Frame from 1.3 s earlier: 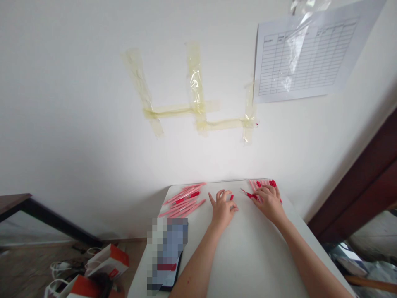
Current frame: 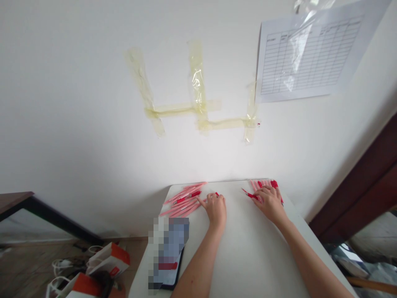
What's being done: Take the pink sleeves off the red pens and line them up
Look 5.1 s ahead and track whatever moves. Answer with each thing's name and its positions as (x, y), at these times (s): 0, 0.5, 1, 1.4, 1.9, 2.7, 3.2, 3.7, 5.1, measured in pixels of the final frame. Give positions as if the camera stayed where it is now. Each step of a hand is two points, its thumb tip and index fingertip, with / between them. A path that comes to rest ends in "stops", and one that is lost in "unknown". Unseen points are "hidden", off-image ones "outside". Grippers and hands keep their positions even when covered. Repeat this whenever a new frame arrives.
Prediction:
clear pen barrel with red grip: (252, 195) (252, 196) (252, 196) (252, 195) (252, 195) (252, 195) (252, 195) (253, 195) (244, 200)
left hand: (222, 199)/(224, 200) (220, 200)/(222, 200) (220, 200)/(222, 200) (220, 199)/(222, 199) (226, 200)/(225, 200) (226, 207)/(232, 203) (226, 205)/(227, 203) (225, 200)/(225, 197) (232, 203)/(233, 200)
right hand: (252, 197)/(255, 197) (253, 196)/(254, 197) (253, 196)/(255, 197) (253, 196)/(255, 197) (253, 196)/(255, 197) (253, 196)/(255, 197) (253, 195)/(255, 196) (253, 196)/(254, 196) (247, 202)/(245, 198)

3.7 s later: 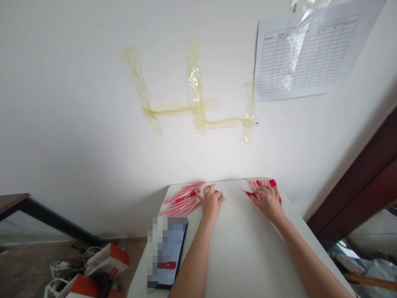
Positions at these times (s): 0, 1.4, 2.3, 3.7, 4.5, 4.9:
clear pen barrel with red grip: (251, 195) (243, 199) (243, 197) (249, 194) (245, 199) (244, 200)
left hand: (224, 199)/(223, 196) (231, 203)/(231, 200) (237, 209)/(236, 207) (233, 206)/(233, 206) stops
right hand: (251, 195)/(253, 195) (245, 201)/(243, 197) (248, 195)/(245, 192) (253, 193)/(252, 191) (246, 201)/(250, 202) (245, 204)/(250, 202)

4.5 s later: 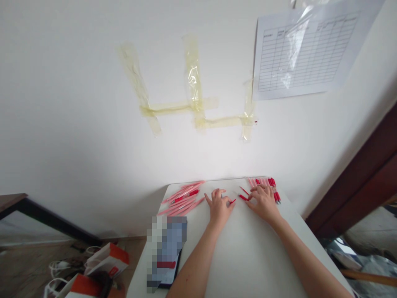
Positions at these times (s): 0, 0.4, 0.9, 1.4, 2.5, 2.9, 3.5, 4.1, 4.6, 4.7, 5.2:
left hand: (234, 205)/(232, 204) (233, 204)/(232, 204) (231, 202)/(230, 200) (236, 206)/(234, 204) (226, 201)/(225, 202) (225, 201)/(223, 199) (207, 195)/(207, 195) (213, 194)/(213, 195) (217, 194)/(215, 194) (218, 196)/(217, 193) (221, 197)/(222, 197)
right hand: (245, 200)/(249, 201) (244, 202)/(249, 201) (244, 200)/(246, 197) (241, 201)/(239, 201) (253, 192)/(251, 192) (254, 192)/(252, 191) (252, 195)/(251, 197) (252, 194)/(251, 196) (253, 194)/(252, 195) (253, 194)/(252, 195) (253, 196)/(253, 199)

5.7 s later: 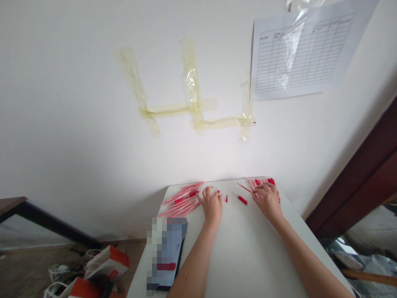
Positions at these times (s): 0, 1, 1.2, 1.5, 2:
thin red ink refill: (245, 188) (238, 198) (236, 198) stops
right hand: (253, 192)/(253, 193) (247, 197)/(247, 198) (247, 197)/(246, 199) (247, 198)/(246, 199) (243, 198)/(242, 199)

